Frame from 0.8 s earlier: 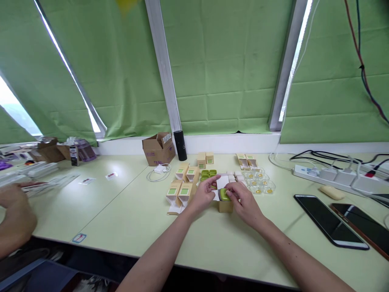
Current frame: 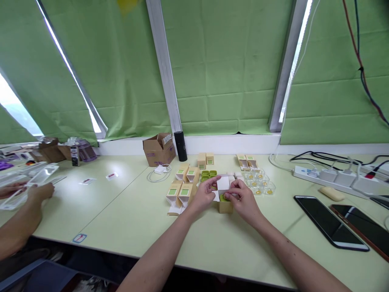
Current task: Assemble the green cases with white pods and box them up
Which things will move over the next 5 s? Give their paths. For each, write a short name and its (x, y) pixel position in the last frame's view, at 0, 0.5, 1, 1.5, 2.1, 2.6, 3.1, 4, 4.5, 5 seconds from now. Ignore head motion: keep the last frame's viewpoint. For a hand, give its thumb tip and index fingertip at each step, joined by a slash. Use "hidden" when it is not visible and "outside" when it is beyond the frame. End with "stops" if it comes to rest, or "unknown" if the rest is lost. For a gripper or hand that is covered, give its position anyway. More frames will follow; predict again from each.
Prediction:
left hand: (215, 198)/(222, 177) (215, 197)/(222, 177) (215, 196)/(222, 177) (216, 194)/(222, 177) (223, 193)/(221, 179) (224, 195)/(220, 181) (224, 195)/(220, 181) (225, 195)/(220, 181) (225, 194)/(218, 182) (225, 194)/(218, 184)
right hand: (225, 193)/(223, 196) (233, 188)/(232, 185) (235, 191)/(235, 185) (235, 189)/(237, 185) (234, 189)/(237, 185) (234, 191)/(237, 186) (235, 194)/(236, 185) (228, 194)/(232, 188) stops

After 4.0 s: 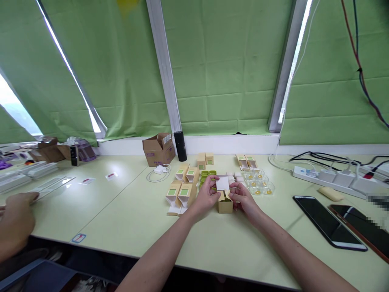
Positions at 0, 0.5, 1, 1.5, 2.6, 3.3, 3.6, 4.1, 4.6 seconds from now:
left hand: (224, 195)/(219, 181) (224, 194)/(218, 182) (224, 194)/(218, 184) (224, 194)/(220, 187) (221, 195)/(221, 192) (220, 199)/(220, 200) (219, 200)/(219, 201) (220, 199)/(218, 204) (221, 198)/(217, 205)
right hand: (227, 194)/(231, 188) (226, 195)/(231, 188) (227, 195)/(231, 188) (228, 194)/(232, 188) (229, 195)/(231, 192) (230, 198)/(232, 197) stops

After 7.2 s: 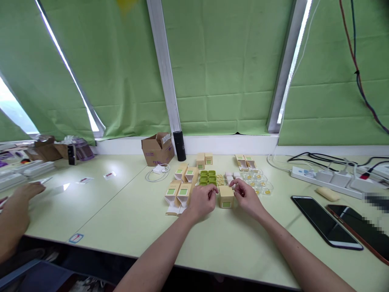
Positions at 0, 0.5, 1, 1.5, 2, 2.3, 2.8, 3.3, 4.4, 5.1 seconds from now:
small kraft box with green label: (226, 196) (226, 196) (228, 196) (228, 187) (213, 159) (213, 163) (211, 162) stops
left hand: (213, 193)/(218, 195) (219, 191)/(221, 185) (229, 201)/(230, 183) (227, 191)/(231, 179) (211, 160)/(216, 151) (210, 163)/(215, 155) (213, 167)/(214, 161) (220, 172)/(216, 165) (220, 169)/(214, 161) (216, 187)/(215, 190)
right hand: (235, 194)/(231, 188) (236, 195)/(235, 188) (237, 197)/(235, 195) (237, 197)/(234, 194) (237, 198)/(232, 194) (236, 199)/(232, 194) (236, 198)/(231, 193) (236, 199)/(230, 193) (236, 200)/(230, 193) (234, 199)/(230, 197)

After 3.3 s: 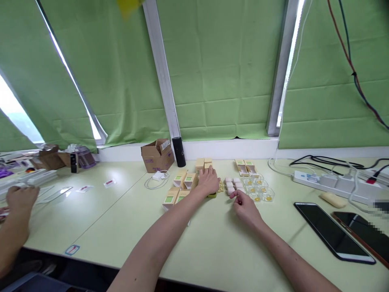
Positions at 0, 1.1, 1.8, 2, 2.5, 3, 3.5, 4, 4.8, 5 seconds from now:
empty green case shell: (212, 195) (212, 195) (212, 195) (212, 195) (212, 194) (214, 197) (224, 198) (224, 195) (220, 193) (219, 191)
left hand: (219, 178)/(215, 171) (219, 175)/(214, 167) (215, 194)/(214, 198) (209, 199)/(210, 201) (206, 201)/(210, 203) (207, 203)/(212, 204) (214, 206)/(219, 208) (216, 202)/(219, 190) (216, 197)/(216, 189) (213, 193)/(213, 187)
right hand: (236, 207)/(231, 200) (236, 207)/(231, 200) (234, 206)/(230, 204) (232, 209)/(228, 208) (231, 211)/(228, 210) (230, 209)/(228, 205) (228, 206)/(225, 193) (225, 201)/(225, 189) (223, 203)/(226, 187) (223, 204)/(225, 187)

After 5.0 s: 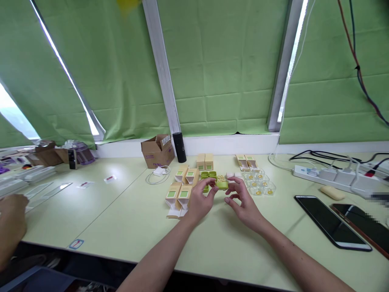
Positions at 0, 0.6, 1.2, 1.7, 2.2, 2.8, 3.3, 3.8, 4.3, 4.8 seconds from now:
empty green case shell: (222, 185) (220, 189) (223, 188) (227, 190) (226, 192) (216, 179) (211, 177) stops
left hand: (216, 186)/(216, 181) (214, 183)/(215, 189) (215, 186)/(217, 192) (223, 196)/(221, 186) (224, 198)/(227, 184) (218, 187)/(216, 173) (214, 185)/(208, 172) stops
right hand: (226, 197)/(227, 181) (225, 198)/(223, 184) (226, 193)/(226, 185) (232, 190)/(229, 186) (229, 190)/(228, 187) (229, 188)/(230, 195) (226, 199)/(225, 201) (224, 185)/(222, 187) (223, 185)/(221, 187) (222, 191)/(224, 196)

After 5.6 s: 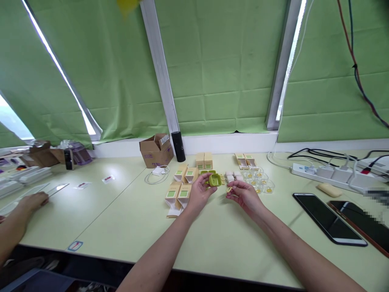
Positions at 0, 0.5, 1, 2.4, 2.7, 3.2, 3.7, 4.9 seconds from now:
empty green case shell: (215, 180) (216, 182) (218, 183) (223, 189) stops
left hand: (219, 188)/(212, 175) (219, 189)/(214, 176) (222, 192)/(216, 178) (227, 198)/(223, 182) (228, 199)/(224, 183) (228, 200)/(225, 184) (227, 199)/(224, 182) (221, 189)/(221, 189)

